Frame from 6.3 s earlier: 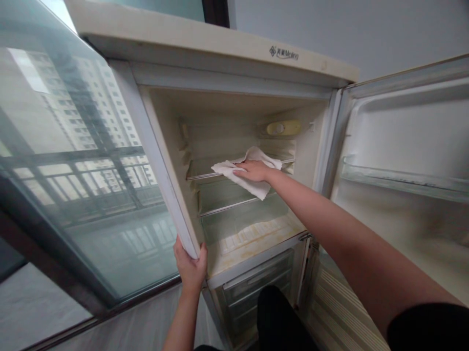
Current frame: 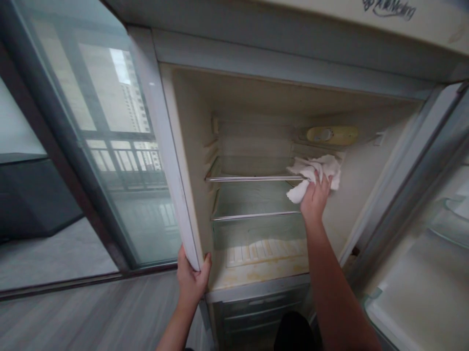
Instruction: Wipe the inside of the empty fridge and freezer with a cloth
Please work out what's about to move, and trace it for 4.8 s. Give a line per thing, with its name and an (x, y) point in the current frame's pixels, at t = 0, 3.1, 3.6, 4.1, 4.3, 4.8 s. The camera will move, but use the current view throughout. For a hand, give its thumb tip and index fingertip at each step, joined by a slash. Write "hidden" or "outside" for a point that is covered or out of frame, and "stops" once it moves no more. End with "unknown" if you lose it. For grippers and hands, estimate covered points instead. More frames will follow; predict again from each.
white cloth: (314, 174) (232, 189) (232, 175) (274, 177) (278, 179) (232, 208)
right hand: (313, 183)/(313, 172) (232, 180)/(229, 180) (229, 170)/(230, 174) (285, 161)/(272, 167) (292, 165)/(285, 164) (240, 190)/(227, 190)

